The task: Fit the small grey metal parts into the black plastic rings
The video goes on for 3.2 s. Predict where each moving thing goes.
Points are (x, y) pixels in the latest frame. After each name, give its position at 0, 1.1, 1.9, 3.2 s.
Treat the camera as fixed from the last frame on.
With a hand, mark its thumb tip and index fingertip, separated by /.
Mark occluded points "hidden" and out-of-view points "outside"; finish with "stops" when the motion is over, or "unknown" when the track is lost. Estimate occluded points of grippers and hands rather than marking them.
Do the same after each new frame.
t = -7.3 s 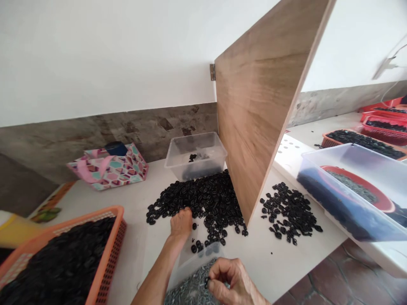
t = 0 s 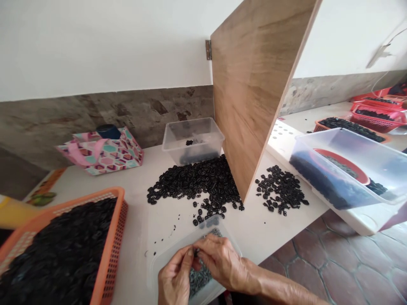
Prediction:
black plastic ring: (196, 252) (213, 239) (211, 244) (197, 257)
left hand: (195, 247)/(198, 254) (200, 262)/(210, 266) (204, 255)/(213, 261) (196, 258)/(198, 261)
right hand: (202, 251)/(197, 266) (213, 239)/(209, 238) (209, 244)/(210, 244) (201, 256)/(190, 262)

